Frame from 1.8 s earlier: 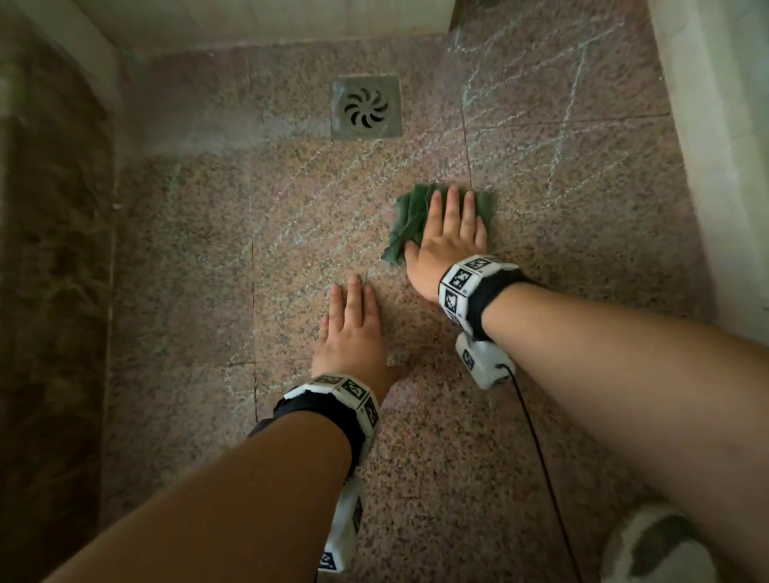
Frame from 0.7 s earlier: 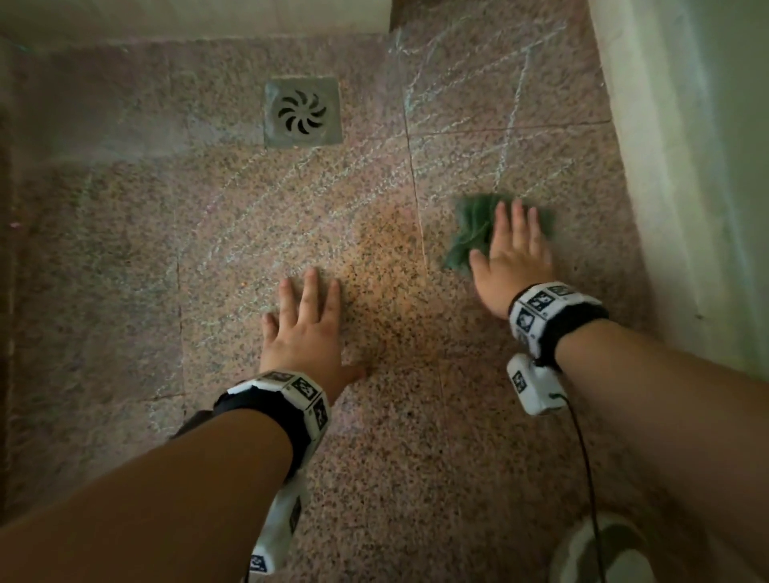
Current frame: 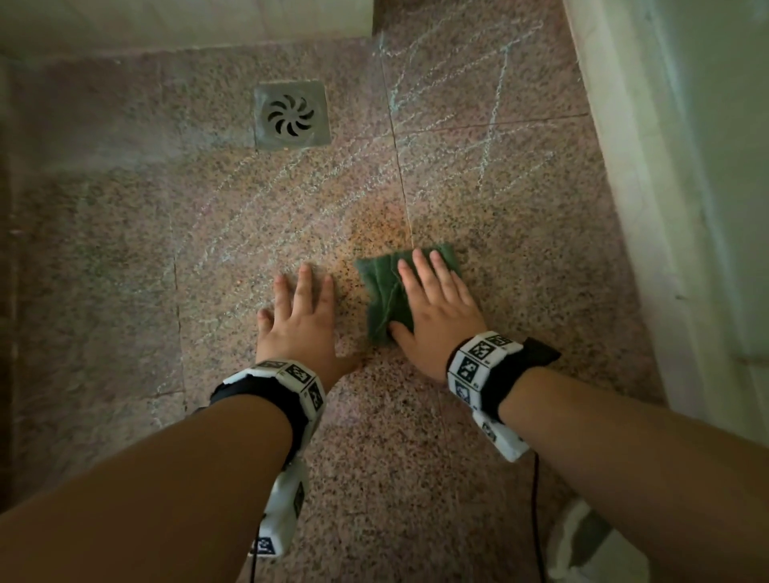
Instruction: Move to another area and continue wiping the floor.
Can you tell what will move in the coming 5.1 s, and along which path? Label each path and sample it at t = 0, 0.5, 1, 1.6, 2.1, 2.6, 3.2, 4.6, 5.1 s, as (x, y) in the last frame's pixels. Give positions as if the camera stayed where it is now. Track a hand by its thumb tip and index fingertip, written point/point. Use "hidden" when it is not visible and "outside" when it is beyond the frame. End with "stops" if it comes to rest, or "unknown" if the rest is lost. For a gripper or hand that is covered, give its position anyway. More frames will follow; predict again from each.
green cleaning cloth: (408, 291) (574, 234) (427, 241) (536, 214) (431, 249) (426, 271) (518, 164) (497, 203) (391, 234)
left hand: (368, 357)/(323, 270) (397, 339)/(355, 253) stops
right hand: (393, 323)/(409, 261) (536, 245)/(591, 212) (400, 270)/(420, 211) (509, 226)/(551, 190) (423, 265)/(432, 218) (408, 298)/(423, 241) (487, 177)/(527, 140) (479, 219)/(497, 176) (374, 261)/(380, 203)

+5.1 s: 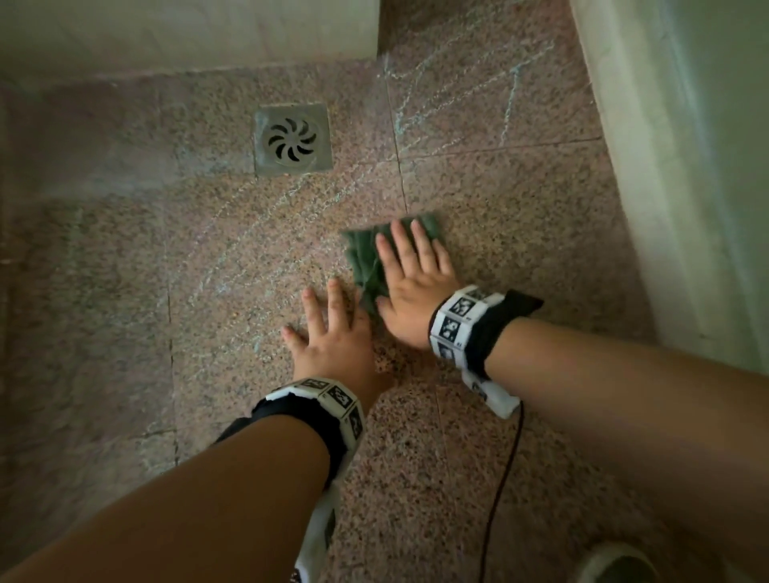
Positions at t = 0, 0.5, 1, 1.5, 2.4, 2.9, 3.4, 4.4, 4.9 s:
green cleaning cloth: (395, 262) (379, 374) (283, 482) (286, 467) (288, 469) (83, 568) (242, 487) (99, 482) (212, 485)
left hand: (400, 373)/(358, 285) (367, 424)/(333, 335) (280, 551)/(271, 462) (330, 511)/(325, 436) (333, 489)/(314, 432) (133, 549)/(67, 538) (280, 499)/(249, 448) (143, 460)/(81, 439) (262, 491)/(231, 439)
right hand: (377, 291)/(384, 229) (346, 414)/(358, 346) (300, 489)/(294, 407) (344, 491)/(347, 419) (366, 456)/(375, 373) (355, 460)/(379, 374) (337, 457)/(376, 371) (332, 466)/(375, 374) (335, 464)/(380, 373)

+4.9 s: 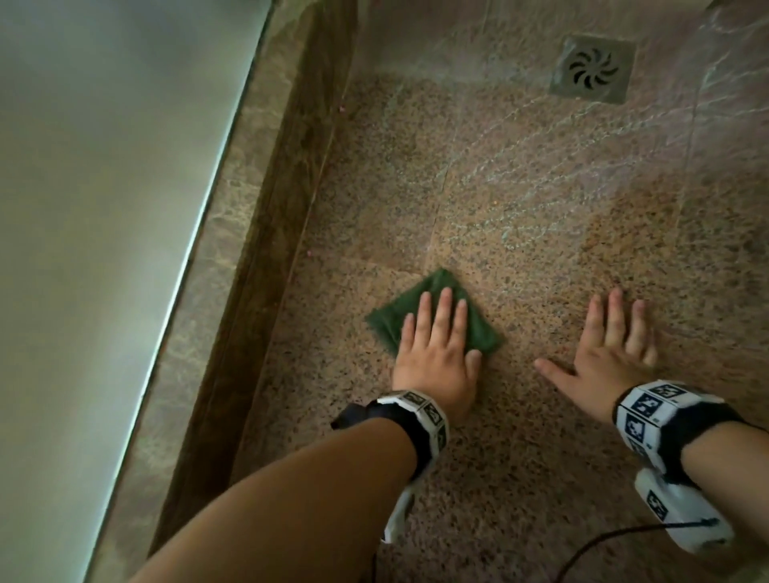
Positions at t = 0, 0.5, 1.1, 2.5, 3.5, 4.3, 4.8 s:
green cleaning cloth: (433, 326) (343, 292) (424, 278) (445, 246) (343, 260) (467, 285) (479, 267)
left hand: (473, 346)/(458, 297) (372, 296)/(348, 260) (453, 287)/(436, 244) (470, 261)/(459, 216) (371, 259)/(343, 225) (514, 300)/(503, 254) (510, 277)/(486, 225)
right hand: (530, 356)/(598, 297) (528, 357)/(594, 296) (526, 352)/(596, 292) (561, 359)/(628, 287) (545, 349)/(619, 286) (541, 353)/(618, 285) (543, 352)/(625, 282)

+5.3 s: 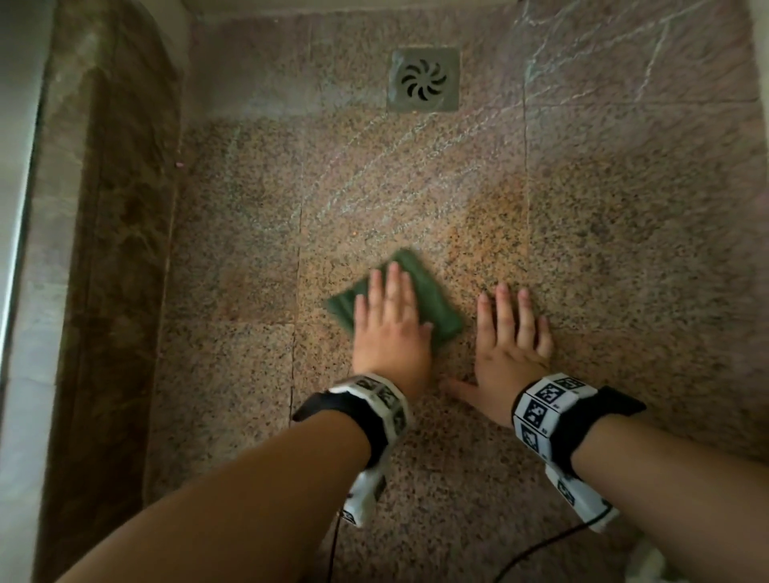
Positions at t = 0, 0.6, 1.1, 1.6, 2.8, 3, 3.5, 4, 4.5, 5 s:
green cleaning cloth: (394, 310) (277, 283) (445, 278) (263, 260) (325, 270) (324, 259) (384, 308) (380, 310) (380, 313) (385, 292)
left hand: (426, 316)/(400, 268) (303, 275)/(260, 252) (472, 297)/(469, 246) (288, 260)/(248, 234) (391, 274)/(341, 233) (355, 245)/(352, 227) (311, 269)/(302, 245) (400, 327)/(392, 275) (401, 329)/(398, 279) (410, 315)/(405, 262)
right hand: (437, 379)/(486, 300) (432, 378)/(494, 292) (431, 381)/(491, 296) (431, 379)/(495, 292) (431, 382)/(492, 292) (433, 381)/(491, 293) (433, 380)/(493, 291) (433, 379)/(492, 291) (435, 367)/(476, 278) (436, 295)/(458, 214)

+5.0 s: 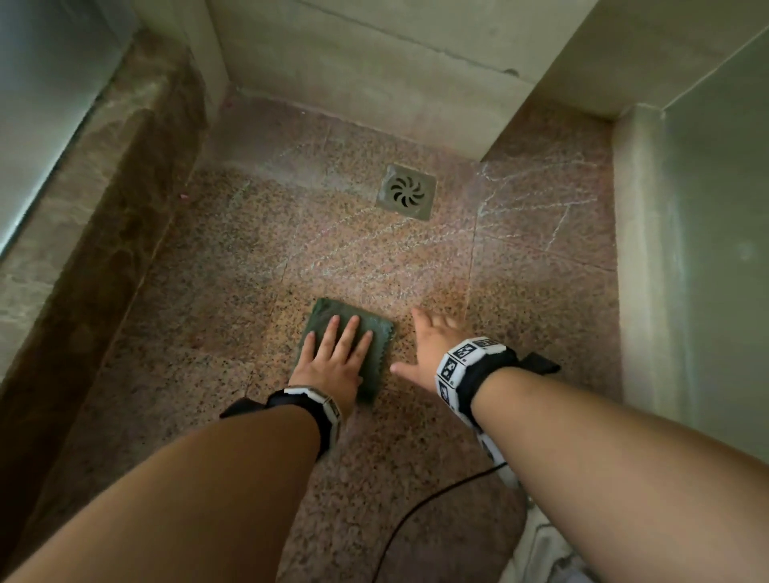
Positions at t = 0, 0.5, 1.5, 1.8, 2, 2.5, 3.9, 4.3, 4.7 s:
green cleaning cloth: (345, 350) (360, 322) (290, 282) (420, 324) (370, 280) (420, 287) (340, 233) (440, 312) (318, 300)
left hand: (362, 374)/(367, 328) (383, 330)/(378, 291) (328, 291)/(304, 255) (451, 351)/(444, 313) (398, 288)/(389, 258) (443, 298)/(447, 272) (366, 238)/(343, 207) (449, 339)/(452, 307) (326, 317)/(333, 277)
right hand: (390, 361)/(417, 300) (432, 312)/(454, 252) (426, 341)/(471, 286) (441, 347)/(494, 292) (437, 343)/(493, 291) stops

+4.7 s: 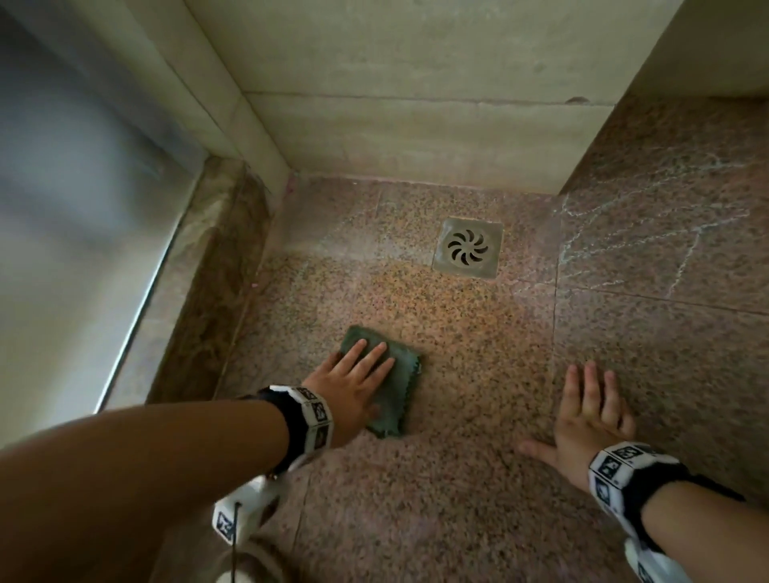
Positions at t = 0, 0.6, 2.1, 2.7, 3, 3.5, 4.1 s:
green cleaning cloth: (374, 380) (273, 394) (345, 222) (346, 264) (358, 281) (287, 283) (310, 222)
left hand: (381, 400)/(388, 354) (294, 403)/(270, 366) (368, 227)/(351, 197) (372, 275)/(354, 238) (374, 292)/(364, 255) (306, 288)/(287, 257) (330, 228)/(304, 200)
right hand: (508, 431)/(584, 364) (450, 430)/(489, 352) (430, 418)/(464, 362) (431, 440)/(457, 363) (425, 397)/(468, 328) (421, 401)/(464, 327) (432, 432)/(454, 351)

